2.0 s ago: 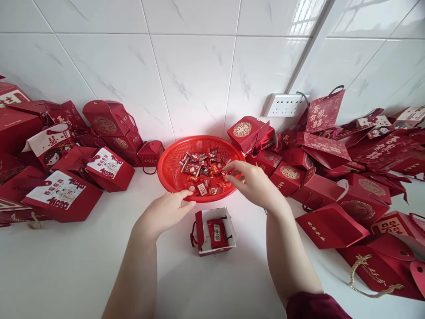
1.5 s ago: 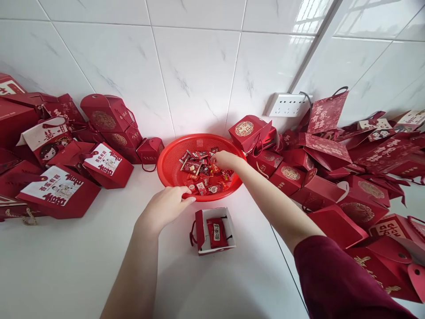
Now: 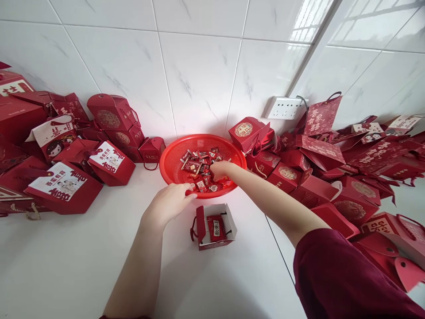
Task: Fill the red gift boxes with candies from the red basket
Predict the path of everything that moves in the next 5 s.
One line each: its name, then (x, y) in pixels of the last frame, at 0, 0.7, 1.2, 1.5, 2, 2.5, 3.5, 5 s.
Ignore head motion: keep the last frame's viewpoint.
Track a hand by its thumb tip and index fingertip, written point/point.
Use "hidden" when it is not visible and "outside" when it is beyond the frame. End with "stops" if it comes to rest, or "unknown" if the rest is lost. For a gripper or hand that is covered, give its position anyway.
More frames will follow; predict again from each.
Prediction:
red and gold wrapped candy: hidden (220, 181) (226, 189) (226, 201) (215, 234) hidden hidden hidden
left hand: (197, 193)/(193, 200) (223, 186)/(221, 194) (217, 186)/(211, 203) (215, 185)/(210, 202) (211, 194)/(210, 200) (208, 246)/(201, 214) (209, 236)/(207, 213) unknown
right hand: (216, 181)/(215, 177) (226, 191)/(229, 184) (228, 197)/(231, 190) (227, 208)/(233, 207) (241, 214)/(238, 207) (227, 248)/(227, 229) (227, 237)/(229, 207) (233, 233)/(236, 211)

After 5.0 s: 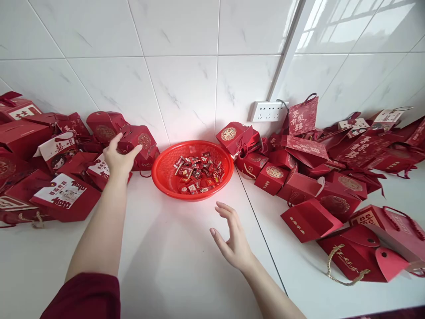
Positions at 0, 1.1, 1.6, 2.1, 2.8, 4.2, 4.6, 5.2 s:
red gift box with rounded flaps and gold lettering: (311, 220) (311, 220) (307, 214) (242, 221) (208, 224) (209, 231) (213, 231) (212, 235)
right hand: (214, 231)/(215, 210) (255, 209)/(251, 203) (316, 220)/(323, 206) (263, 230)/(256, 228) (229, 236)/(215, 234) (227, 228)/(233, 231) (228, 226)/(234, 243) (228, 237)/(237, 248)

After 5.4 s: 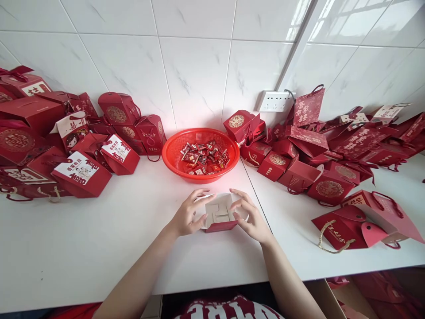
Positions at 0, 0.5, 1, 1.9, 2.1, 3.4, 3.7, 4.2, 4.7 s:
red gift box with rounded flaps and gold lettering: (220, 214) (215, 212) (201, 206) (198, 202) (198, 202) (202, 204) stops
left hand: (208, 216)/(216, 197) (205, 213)/(210, 192) (191, 206)/(198, 190) (184, 202)/(194, 194) (184, 203)/(194, 194) (191, 160)/(192, 162) (185, 161)/(187, 165) (186, 163)/(186, 168) (186, 162)/(188, 164)
right hand: (235, 213)/(231, 211) (230, 215)/(222, 196) (215, 192)/(209, 180) (187, 167)/(186, 154) (187, 163)/(188, 157) (207, 151)/(208, 146) (199, 157)/(205, 167) stops

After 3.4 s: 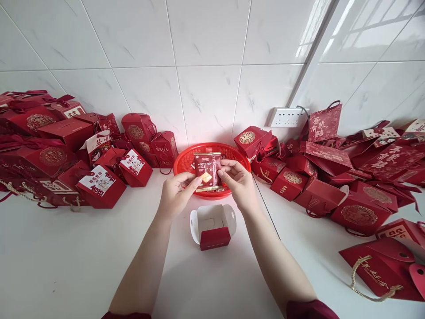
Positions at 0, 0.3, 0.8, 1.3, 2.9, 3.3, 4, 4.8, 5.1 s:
dark red square snack packet: (208, 172) (204, 171) (204, 172) (204, 171) (212, 204) (213, 217) (207, 223) (210, 216) (210, 216)
left hand: (203, 179)/(204, 181) (197, 180)/(199, 183) (198, 182)/(198, 187) (198, 181)/(199, 182) (197, 190)/(193, 202) unknown
right hand: (220, 171)/(220, 165) (211, 178)/(216, 186) (212, 178)/(216, 186) (213, 176)/(216, 185) (231, 202)/(227, 203) (233, 209)/(227, 215) (219, 221)/(227, 228) (230, 185)/(224, 187) (224, 179)/(224, 180)

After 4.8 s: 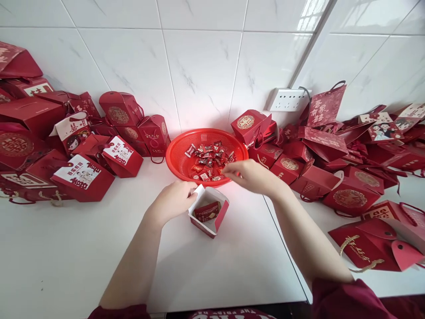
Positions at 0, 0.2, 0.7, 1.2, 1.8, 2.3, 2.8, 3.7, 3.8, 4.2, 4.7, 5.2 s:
red gift box with rounded flaps and gold lettering: (209, 211) (211, 212) (212, 212) (216, 209) (216, 210) (216, 210) (216, 210) (218, 208) stops
orange-red wrapped candy: hidden hidden hidden hidden (207, 177) (210, 182) (206, 183) (223, 216) stops
left hand: (196, 195)/(192, 200) (197, 203)/(207, 197) (195, 204)/(199, 213) (198, 205)/(208, 209) (206, 182)/(207, 186) (210, 187)/(213, 192) (207, 186)/(203, 196) (211, 218)/(205, 217) (211, 218)/(203, 218) (210, 220)/(212, 207) (211, 220)/(213, 206) (212, 217)/(214, 205)
right hand: (227, 174)/(221, 176) (220, 168)/(220, 169) (220, 177)/(219, 173) (217, 167)/(216, 165) (214, 181)/(213, 184) (213, 187)/(218, 193) (208, 189)/(212, 193) (225, 181)/(220, 187) (230, 178)/(227, 183) (233, 181)/(232, 183) stops

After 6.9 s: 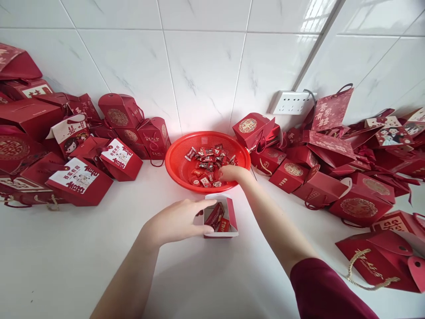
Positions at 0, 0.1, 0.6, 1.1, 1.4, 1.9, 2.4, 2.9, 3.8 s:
orange-red wrapped candy with gold lettering: hidden hidden hidden hidden (217, 183) (211, 186) (208, 190) (209, 195) hidden
right hand: (220, 180)/(221, 183) (222, 183)/(221, 183) (222, 186)/(219, 186) (215, 176)/(209, 166) (218, 192)/(218, 161) (214, 195)/(207, 171) (215, 194)/(201, 180) (211, 200)/(208, 196) (399, 233)/(339, 240)

